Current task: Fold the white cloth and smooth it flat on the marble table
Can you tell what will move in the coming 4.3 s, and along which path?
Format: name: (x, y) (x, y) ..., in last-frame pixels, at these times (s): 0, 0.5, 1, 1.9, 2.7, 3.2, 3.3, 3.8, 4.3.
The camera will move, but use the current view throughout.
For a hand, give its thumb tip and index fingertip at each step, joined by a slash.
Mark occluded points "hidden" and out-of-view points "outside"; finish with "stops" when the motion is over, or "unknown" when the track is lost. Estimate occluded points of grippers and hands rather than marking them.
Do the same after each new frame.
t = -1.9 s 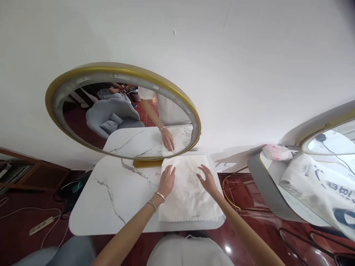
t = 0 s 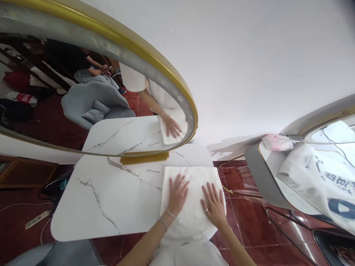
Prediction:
white cloth: (194, 202) (191, 177) (191, 190) (184, 182) (172, 188) (132, 197) (128, 196) (165, 202) (143, 209)
left hand: (187, 191)/(191, 183) (190, 177)/(188, 164) (184, 197)/(188, 191) (161, 159)/(163, 160) (162, 168)/(159, 158) (125, 171)/(120, 161) (121, 171)/(117, 162) (167, 191)/(164, 177) (142, 219)/(142, 203)
right hand: (203, 199)/(203, 186) (198, 165)/(198, 155) (195, 208)/(196, 190) (189, 189)/(189, 177) (174, 166)/(177, 155) (134, 176)/(137, 162) (130, 176)/(132, 163) (170, 184)/(170, 173) (148, 198)/(145, 186)

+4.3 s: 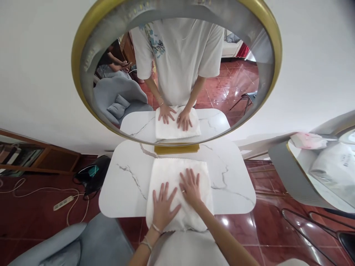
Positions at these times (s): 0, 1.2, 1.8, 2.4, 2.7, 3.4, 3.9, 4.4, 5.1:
white cloth: (179, 194) (190, 188) (149, 181) (144, 172) (139, 171) (132, 198) (135, 169) (128, 191) (146, 175)
left hand: (178, 203)/(177, 188) (170, 163)/(172, 161) (135, 156)/(129, 152) (143, 150)/(139, 141) (137, 148)/(137, 141) (123, 187)/(129, 175) (137, 151)/(139, 143) (117, 197)/(112, 184) (141, 163)/(140, 154)
right hand: (182, 184)/(180, 173) (203, 171)/(204, 163) (161, 162)/(156, 151) (149, 150)/(153, 145) (140, 146)/(144, 139) (134, 203)/(130, 189) (137, 163)/(137, 152) (125, 208)/(121, 187) (149, 171)/(147, 161)

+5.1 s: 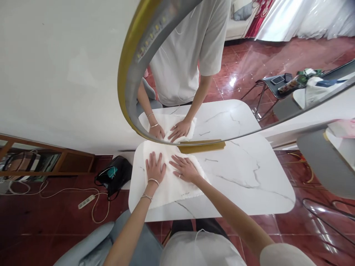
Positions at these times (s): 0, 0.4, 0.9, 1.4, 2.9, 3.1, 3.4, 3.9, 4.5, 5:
white cloth: (171, 176) (181, 199) (193, 177) (219, 192) (247, 191) (246, 191) (252, 194) (272, 205) (252, 200) (262, 191)
left hand: (164, 163)/(161, 154) (178, 201)/(172, 186) (189, 175)/(184, 163) (221, 202)/(217, 186) (224, 154)/(217, 148) (226, 156)/(225, 153) (230, 164)/(229, 166) (251, 171)/(244, 176) (230, 173)/(224, 176) (208, 169)/(200, 169)
right hand: (174, 172)/(170, 161) (187, 207)/(176, 198) (196, 183)/(189, 171) (222, 200)/(215, 188) (253, 193)/(255, 179) (259, 188)/(265, 174) (264, 181)/(264, 168) (263, 180)/(255, 172) (278, 176)/(276, 181) (336, 184)/(318, 181)

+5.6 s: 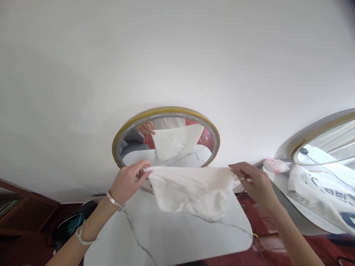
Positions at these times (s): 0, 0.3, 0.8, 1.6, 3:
white cloth: (191, 191) (191, 132) (187, 135) (172, 133) (186, 170)
left hand: (152, 168)/(149, 168) (151, 102)/(155, 107) (197, 118)/(198, 109) (142, 116)/(142, 109) (182, 166)/(187, 165)
right hand: (234, 169)/(230, 166) (230, 113)/(236, 104) (213, 129)/(212, 123) (159, 119)/(155, 106) (189, 174)/(185, 175)

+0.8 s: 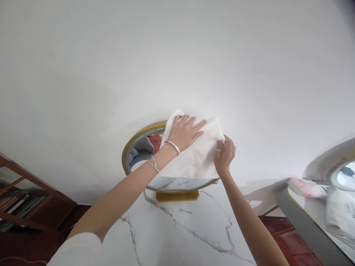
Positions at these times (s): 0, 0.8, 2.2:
white cloth: (193, 148) (177, 146) (193, 184)
left hand: (203, 131)/(205, 122) (149, 129)/(150, 122) (189, 180)/(194, 179)
right hand: (222, 143)/(220, 136) (165, 132)/(162, 120) (196, 188)/(193, 189)

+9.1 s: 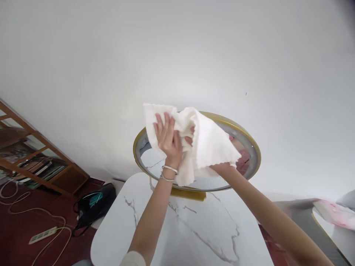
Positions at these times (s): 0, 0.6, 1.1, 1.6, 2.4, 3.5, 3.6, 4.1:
white cloth: (193, 143) (227, 183) (221, 214) (223, 212) (220, 208) (219, 209) (220, 211) (219, 213)
left hand: (174, 131)/(171, 115) (217, 179)/(221, 170) (203, 218)/(208, 218) (201, 220)/(208, 213) (203, 215)/(206, 210) (205, 217)/(208, 209) (206, 222)/(209, 208) (216, 222)/(217, 215)

